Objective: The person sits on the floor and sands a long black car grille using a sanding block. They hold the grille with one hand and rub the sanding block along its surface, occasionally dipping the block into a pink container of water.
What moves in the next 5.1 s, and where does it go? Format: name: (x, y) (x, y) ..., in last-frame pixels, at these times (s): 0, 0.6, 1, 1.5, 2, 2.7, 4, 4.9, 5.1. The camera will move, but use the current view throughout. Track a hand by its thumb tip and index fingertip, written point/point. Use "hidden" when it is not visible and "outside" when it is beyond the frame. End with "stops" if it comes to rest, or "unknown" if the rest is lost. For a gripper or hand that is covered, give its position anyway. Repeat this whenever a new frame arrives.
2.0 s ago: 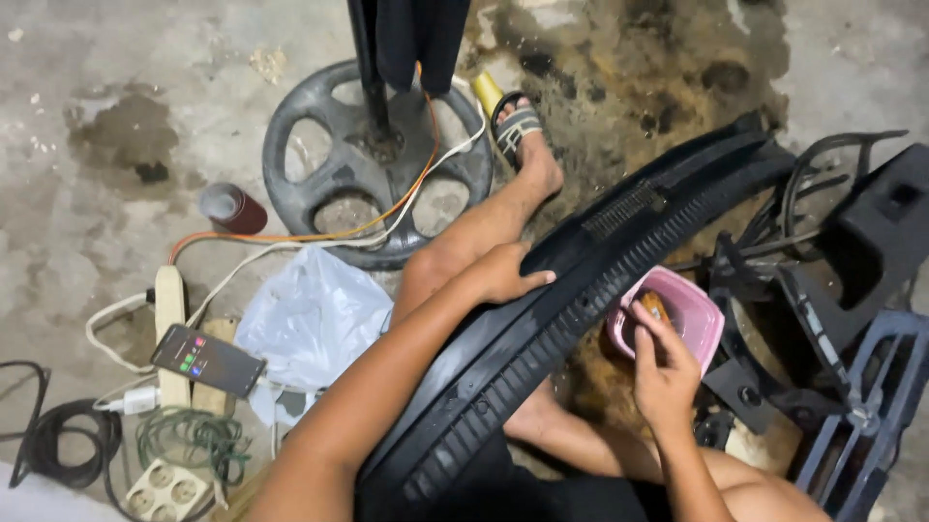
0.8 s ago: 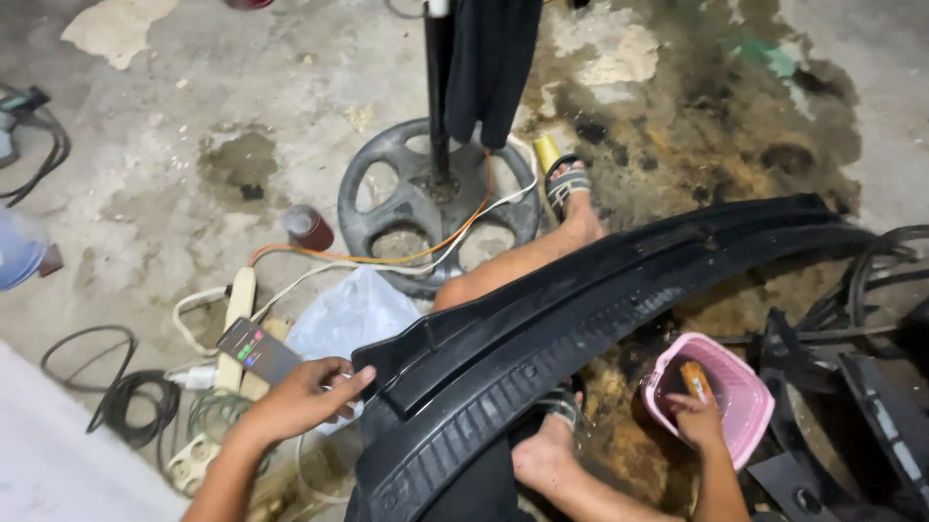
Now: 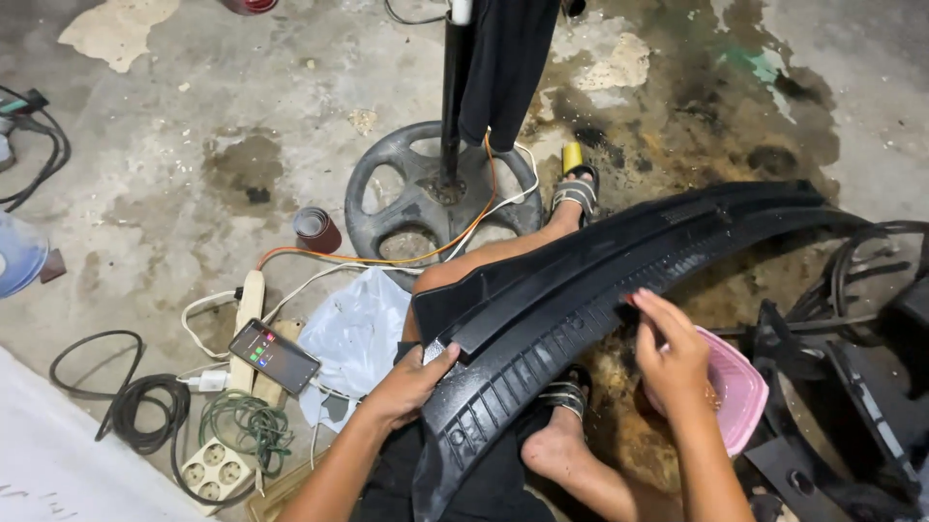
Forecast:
small red sandpaper piece: (630, 299) (543, 328) (534, 340) (530, 339) (534, 345) (543, 331) (616, 283) (650, 264) (649, 265)
left hand: (458, 339)/(456, 347) (486, 341)/(475, 372) (488, 334)/(478, 363) (486, 338)/(477, 365) (488, 340)/(478, 368) (495, 343)/(481, 371) (491, 360)/(490, 353) stops
right hand: (648, 319)/(633, 299) (559, 355)/(531, 339) (557, 367)/(525, 345) (552, 362)/(522, 348) (537, 368)/(525, 363) (545, 355)/(528, 349) (619, 295)/(607, 290) (653, 272)/(644, 269) (652, 275)/(642, 270)

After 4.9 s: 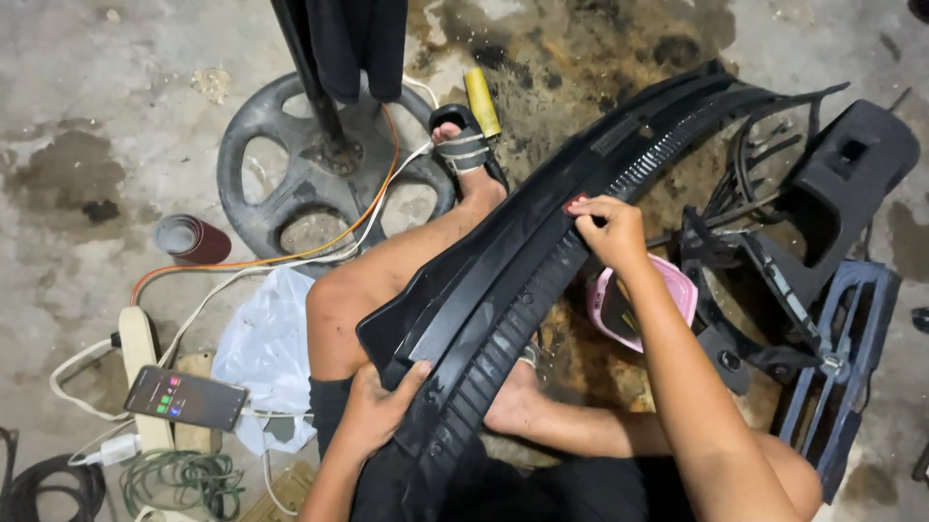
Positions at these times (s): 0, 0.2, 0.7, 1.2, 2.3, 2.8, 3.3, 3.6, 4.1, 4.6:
long black car grille: (533, 235) (532, 235) (532, 233) (531, 238) (547, 208) (565, 213) (564, 225) (563, 230) (532, 248) (529, 265)
small red sandpaper piece: (575, 204) (574, 206) (548, 250) (566, 224) (609, 310) (651, 209) (526, 285) (512, 297) (512, 297) (476, 342)
left hand: (426, 361)/(426, 354) (426, 361)/(428, 353) (427, 359)/(426, 346) (426, 363)/(426, 365) (397, 377)/(377, 356) (417, 373)/(405, 368) (431, 374)/(429, 367) (432, 371)/(427, 353) (439, 357)/(443, 350) (433, 354)/(440, 352)
right hand: (580, 212)/(570, 211) (579, 215)/(568, 212) (551, 269)/(540, 263) (573, 239)/(558, 228) (614, 309)/(605, 306) (660, 216)/(659, 197) (537, 306)/(516, 292) (511, 328)/(498, 308) (529, 324)/(497, 308) (496, 362)/(470, 348)

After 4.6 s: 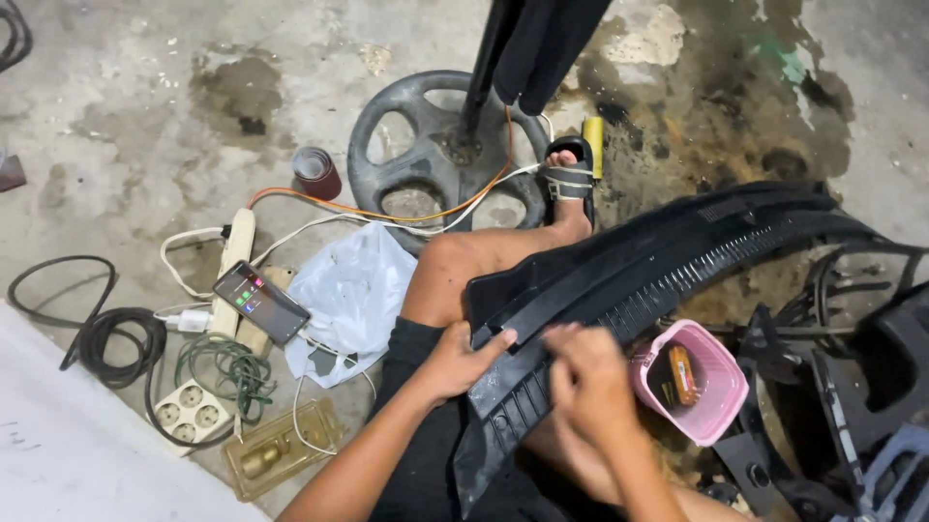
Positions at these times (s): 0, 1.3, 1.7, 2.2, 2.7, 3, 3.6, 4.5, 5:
small red sandpaper piece: (553, 335) (492, 403) (525, 373) (542, 366) (504, 371) (492, 386) (721, 350) (655, 380) (656, 374)
left hand: (513, 330)/(514, 334) (519, 329)/(519, 330) (520, 335)/(508, 349) (521, 336)/(513, 347) (518, 335)/(511, 346) (522, 333)/(494, 352) (517, 333)/(516, 334) unknown
right hand: (565, 360)/(545, 338) (496, 445)/(483, 423) (535, 397)/(514, 389) (541, 392)/(527, 385) (500, 401)/(490, 388) (485, 423)/(471, 404) (743, 362)/(749, 341) (648, 381)/(650, 371) (652, 373)/(652, 366)

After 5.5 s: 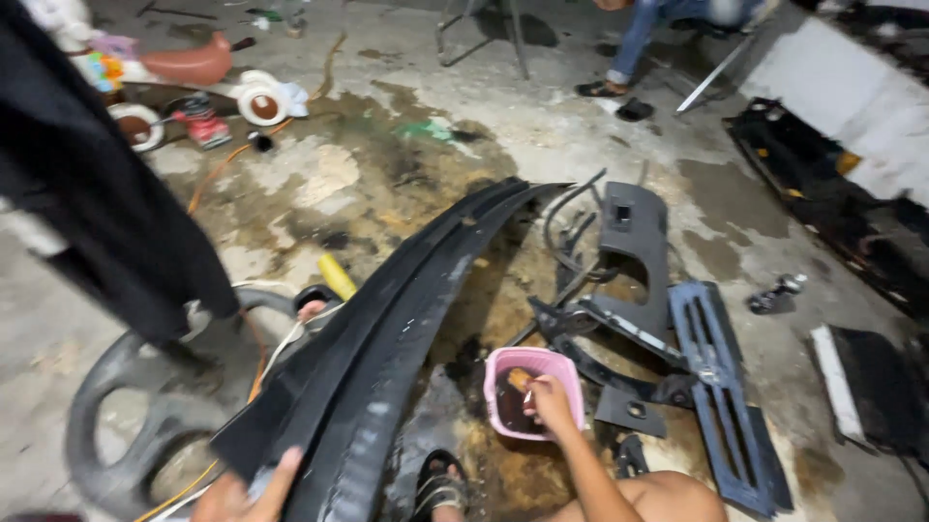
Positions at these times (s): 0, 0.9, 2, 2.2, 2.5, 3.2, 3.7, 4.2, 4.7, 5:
long black car grille: (385, 322) (370, 338) (376, 340) (380, 338) (389, 333) stops
small red sandpaper piece: (530, 405) (389, 512) outside (396, 507) (412, 510) (411, 516) (407, 519) (412, 515) (428, 512) (424, 494)
left hand: (297, 453)/(267, 469) (335, 413)/(330, 424) (339, 427)/(343, 430) (343, 426)/(346, 424) (354, 423)/(352, 431) (348, 427)/(353, 420) stops
right hand: (527, 382)/(530, 385) (370, 521)/(370, 504) outside/(430, 503) (383, 518)/(419, 477) (395, 515)/(432, 471) outside/(413, 487) (390, 516)/(413, 498) outside/(419, 499) (415, 513)/(429, 481) (409, 506)/(428, 455)

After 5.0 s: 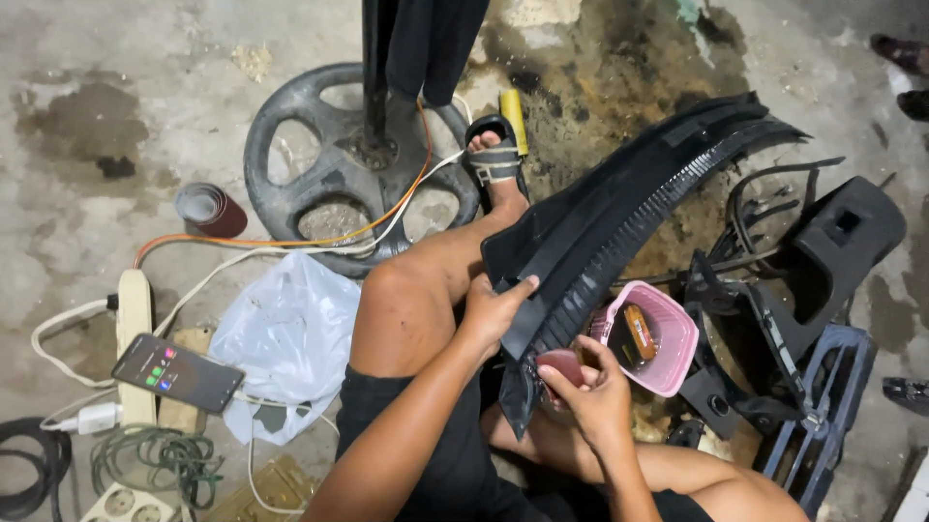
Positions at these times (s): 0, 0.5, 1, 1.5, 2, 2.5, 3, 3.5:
small red sandpaper piece: (559, 368) (542, 354) (553, 363) (540, 348) (551, 361) (548, 363) (551, 353) (564, 368)
left hand: (535, 277)/(530, 270) (541, 275)/(526, 282) (534, 273)/(515, 282) (536, 275)/(519, 281) (536, 273)/(520, 284) (529, 276)/(516, 281) (532, 270)/(516, 277) (534, 282)/(531, 279)
right hand: (545, 370)/(574, 339) (523, 345)/(577, 325) (535, 370)/(583, 333) (520, 351)/(544, 325) (537, 360)/(588, 338) (532, 367)/(576, 340) (537, 356)/(593, 322) (548, 366)/(596, 340)

